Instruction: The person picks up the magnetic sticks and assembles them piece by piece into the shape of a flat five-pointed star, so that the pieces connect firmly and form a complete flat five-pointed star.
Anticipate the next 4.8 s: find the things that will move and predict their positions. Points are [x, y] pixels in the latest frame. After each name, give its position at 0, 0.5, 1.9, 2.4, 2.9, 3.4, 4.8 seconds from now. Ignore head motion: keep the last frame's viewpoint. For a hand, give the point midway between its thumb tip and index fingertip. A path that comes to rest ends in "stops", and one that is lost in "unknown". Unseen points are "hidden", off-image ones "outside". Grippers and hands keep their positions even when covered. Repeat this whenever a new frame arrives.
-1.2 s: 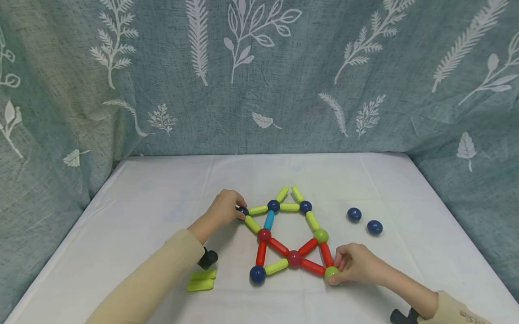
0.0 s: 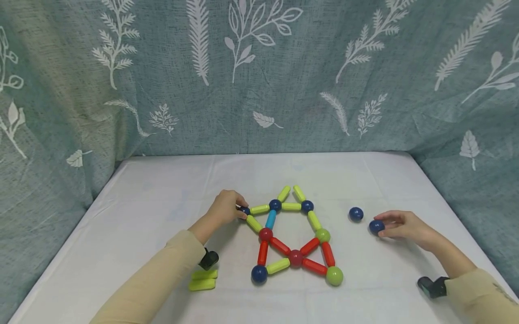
dark blue magnetic ball: [376, 228] [348, 192] [291, 182] [236, 207] stops
left hand: [238, 210] [238, 210] [238, 211] [238, 210] [238, 210] [237, 212] [216, 266]
right hand: [362, 224] [335, 191] [283, 181] [287, 188] [316, 249] [318, 266] [321, 207]

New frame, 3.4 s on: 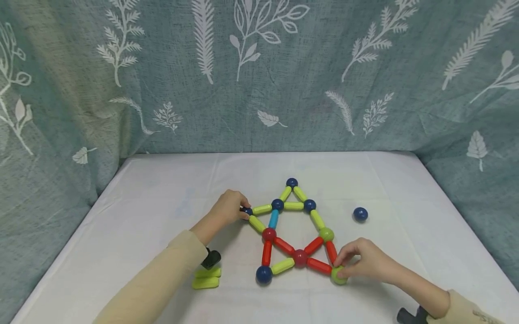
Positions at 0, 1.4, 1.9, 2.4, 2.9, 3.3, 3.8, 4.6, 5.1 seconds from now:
dark blue magnetic ball: [292, 183] [292, 183] [292, 183] [292, 183] [292, 183] [292, 183] [292, 183] [292, 183] [238, 209]
lime green magnetic stick: [208, 273] hidden [209, 272] [235, 215] [280, 186] [282, 191] [250, 215] stops
left hand: [240, 211] [219, 265] [198, 271] [222, 216] [266, 187] [265, 192] [247, 194] [233, 203] [232, 206]
right hand: [322, 267] [325, 207] [322, 205] [322, 205] [323, 206] [323, 206] [322, 206] [313, 229] [310, 264]

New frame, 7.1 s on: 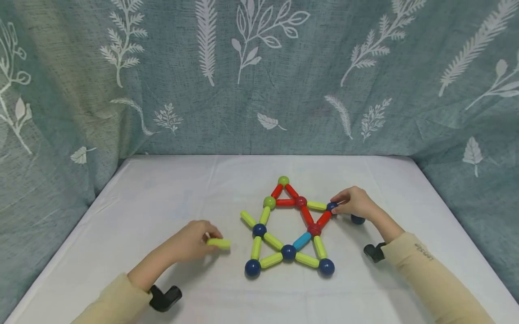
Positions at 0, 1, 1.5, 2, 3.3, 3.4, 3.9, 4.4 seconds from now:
dark blue magnetic ball: [253, 268] [253, 268] [255, 265] [234, 253] [243, 210] stops
lime green magnetic stick: [218, 244] [254, 205] [296, 194] stops
left hand: [213, 243] [241, 202] [254, 258] [232, 250] [236, 207] stops
right hand: [319, 205] [319, 204] [318, 206] [320, 226] [331, 230] [338, 217] [344, 214] unknown

